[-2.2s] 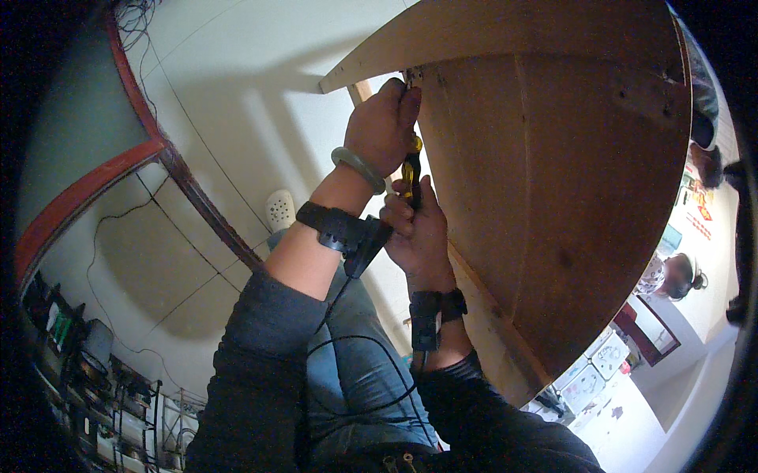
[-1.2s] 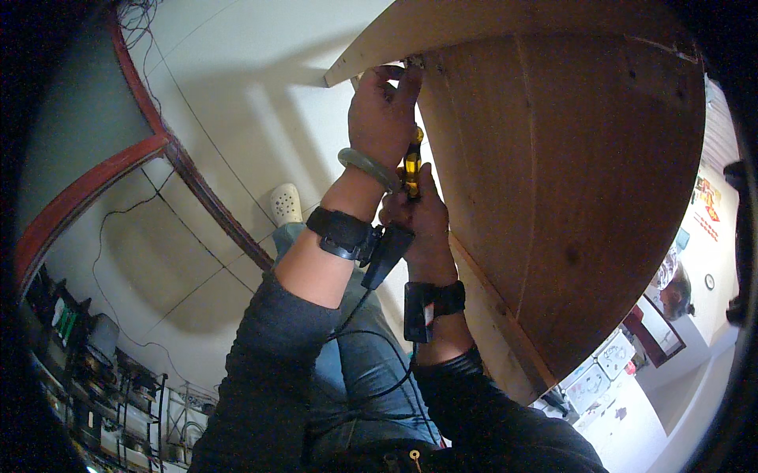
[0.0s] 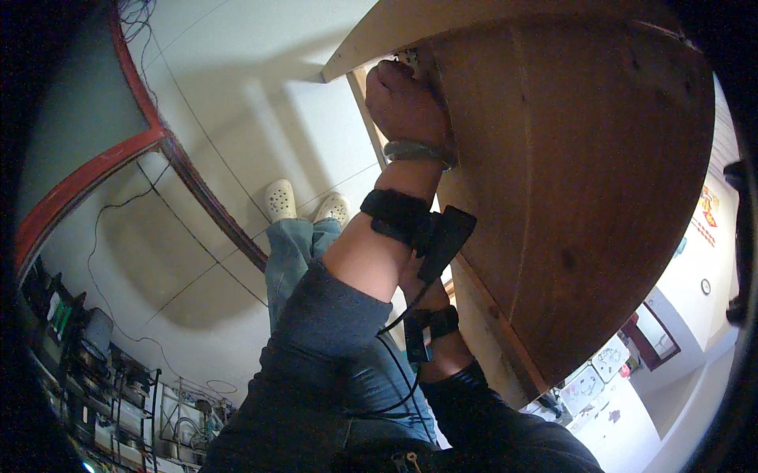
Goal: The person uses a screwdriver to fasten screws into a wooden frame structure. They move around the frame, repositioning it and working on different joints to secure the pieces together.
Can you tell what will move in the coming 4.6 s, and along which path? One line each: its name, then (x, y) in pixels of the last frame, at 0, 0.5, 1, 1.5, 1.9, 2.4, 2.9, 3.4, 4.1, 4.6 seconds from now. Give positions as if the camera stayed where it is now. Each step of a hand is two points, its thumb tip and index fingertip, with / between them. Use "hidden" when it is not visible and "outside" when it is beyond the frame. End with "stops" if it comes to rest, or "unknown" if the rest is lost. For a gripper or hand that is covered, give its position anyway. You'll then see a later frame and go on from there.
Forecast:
yellow and black screwdriver: hidden (403, 155) (399, 129) (405, 126) (410, 127) (410, 125) (405, 122) (410, 120) stops
left hand: (401, 66)/(400, 75) (311, 144)/(327, 150) (386, 106)/(379, 108) (402, 105)/(399, 103) (410, 108)/(398, 109) (411, 102)/(393, 104) (409, 98)/(393, 97) (413, 99)/(404, 93) (414, 90)/(396, 101) (409, 92)/(397, 101)
right hand: (420, 223)/(408, 214) (401, 193)/(394, 171) (392, 162)/(394, 148) (406, 164)/(407, 154) (420, 169)/(414, 159) (432, 159)/(411, 175) (416, 154)/(413, 152) (431, 159)/(411, 152) (412, 164)/(402, 164) (424, 157)/(411, 158)

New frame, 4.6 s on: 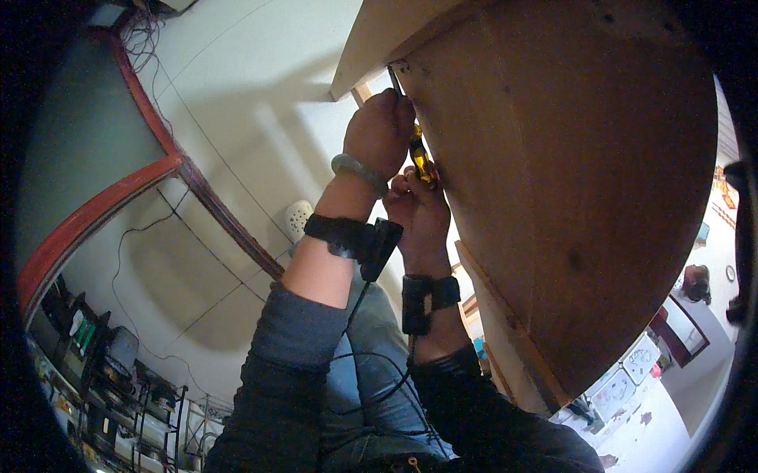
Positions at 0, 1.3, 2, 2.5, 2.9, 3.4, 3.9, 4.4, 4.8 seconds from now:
left hand: (409, 104)/(399, 114) (407, 93)/(394, 103) (410, 97)/(395, 104) (403, 88)/(387, 99) (404, 89)/(396, 97) (413, 81)/(391, 89) (399, 76)/(393, 81) (390, 77)/(389, 80) (394, 73)/(388, 73)
right hand: (431, 167)/(418, 170) (431, 164)/(406, 169) (436, 165)/(403, 176) (429, 167)/(403, 168) (432, 169)/(416, 167) (435, 169)/(428, 163) (430, 166)/(409, 166) (415, 164)/(404, 165) (427, 171)/(417, 162)

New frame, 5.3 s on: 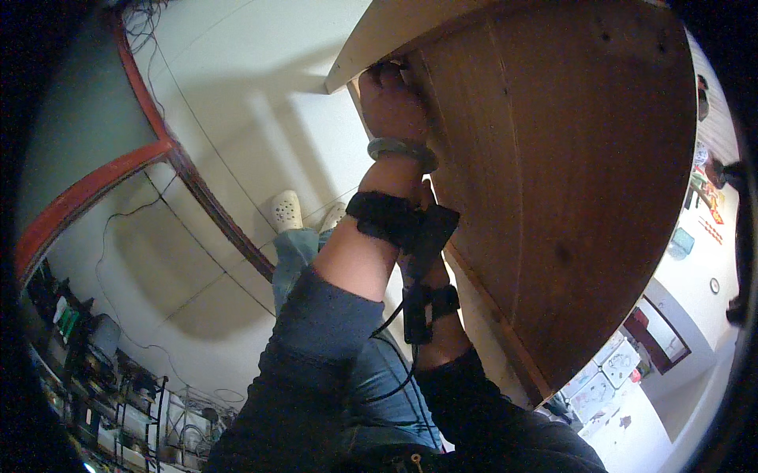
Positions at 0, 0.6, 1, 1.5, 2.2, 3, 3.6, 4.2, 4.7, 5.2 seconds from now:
yellow and black screwdriver: hidden hidden hidden hidden (412, 221) (376, 193) (334, 163) (341, 102) (335, 102) (333, 100)
left hand: (400, 67)/(391, 66) (398, 69)/(397, 73) (406, 69)/(403, 74) (404, 76)/(402, 73) (367, 161)/(367, 178) (268, 207)/(275, 217) (258, 129)/(270, 139) (344, 106)/(338, 105) (341, 110)/(338, 93) (337, 107)/(338, 93)
right hand: (415, 186)/(398, 184) (396, 267)/(402, 246) (397, 268)/(408, 248) (408, 257)/(407, 245) (428, 245)/(416, 249) (313, 268)/(314, 260) (299, 182)/(312, 167) (312, 119)/(319, 117) (311, 115)/(316, 112) (304, 112)/(315, 114)

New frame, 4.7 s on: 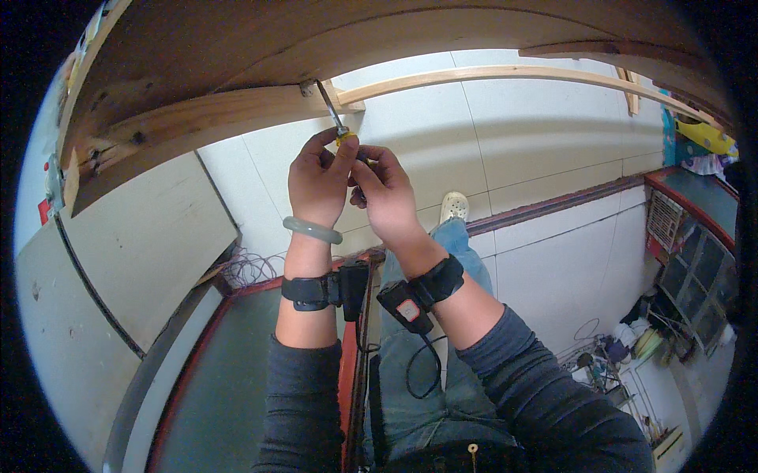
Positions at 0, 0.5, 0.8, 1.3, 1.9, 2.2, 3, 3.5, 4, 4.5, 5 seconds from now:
yellow and black screwdriver: (347, 140) (345, 140) (345, 139) (338, 122) (403, 120) (370, 129) (343, 122) (343, 123) (346, 121) (340, 123) (351, 117)
large curved wooden panel: (379, 21) (379, 21) (379, 21) (362, 25) outside outside outside (334, 5) outside outside (343, 5)
left hand: (353, 139)/(340, 134) (350, 140)/(341, 133) (342, 142)/(345, 133) (335, 134)/(328, 130) (228, 100)/(221, 94) (206, 87)/(221, 74) (228, 100)/(234, 97) (227, 100)/(237, 92) (231, 99)/(240, 95) (227, 98)/(233, 94) (230, 101)/(240, 95)
right hand: (354, 162)/(355, 154) (351, 168)/(357, 155) (349, 167)/(359, 151) (344, 141)/(344, 135) (395, 141)/(402, 132) (369, 154)/(379, 139) (349, 143)/(351, 139) (349, 143)/(349, 140) (351, 143)/(367, 133) (349, 136)/(339, 143) (354, 131)/(367, 129)

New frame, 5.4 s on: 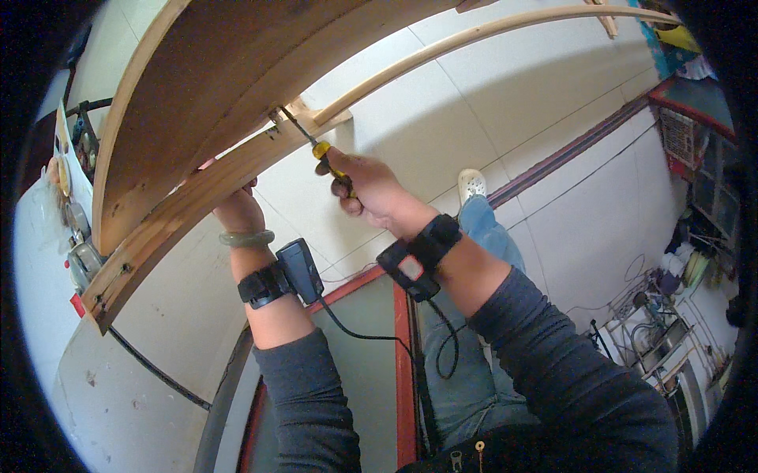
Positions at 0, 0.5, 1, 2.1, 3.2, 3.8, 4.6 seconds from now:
yellow and black screwdriver: (321, 149) (329, 143) (316, 154) (322, 153) (381, 157) (340, 165) (330, 188)
large curved wooden panel: (272, 41) (271, 45) (271, 44) (266, 42) (238, 32) (192, 42) (200, 62)
left hand: (215, 163)/(220, 158) (215, 162)/(228, 158) (219, 159)/(229, 154) (223, 151)/(224, 141) (236, 129)/(245, 119) (234, 159)/(240, 147) (244, 164)/(253, 156)
right hand: (332, 152)/(322, 168) (328, 157)/(331, 159) (344, 164)/(309, 176) (345, 156)/(328, 157) (383, 175)/(379, 172) (348, 192)/(342, 174) (334, 206)/(319, 214)

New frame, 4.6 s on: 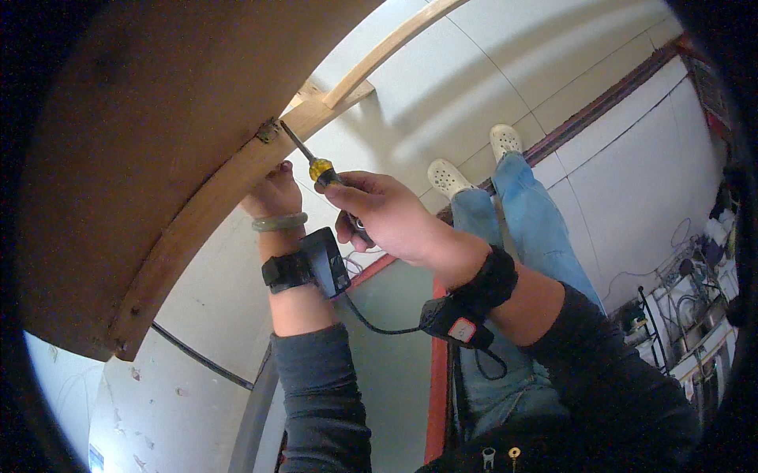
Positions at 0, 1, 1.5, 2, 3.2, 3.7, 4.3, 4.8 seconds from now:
yellow and black screwdriver: (321, 170) (320, 165) (321, 162) (325, 160) (335, 147) (325, 165) (333, 160) (342, 139)
large curved wooden panel: (178, 77) (173, 75) (172, 77) (170, 80) (177, 95) (185, 89) (188, 82) (179, 97)
left hand: (245, 158)/(254, 148) (224, 160)/(245, 142) (227, 157)/(244, 142) (225, 160)/(243, 142) (229, 164)/(249, 150) (234, 160)/(250, 151) stops
right hand: (325, 189)/(317, 198) (339, 174)/(322, 193) (339, 174)/(322, 191) (340, 183)/(343, 156) (351, 169)/(343, 137) (376, 163)/(338, 187) (371, 159)/(352, 173) (369, 162)/(380, 145)

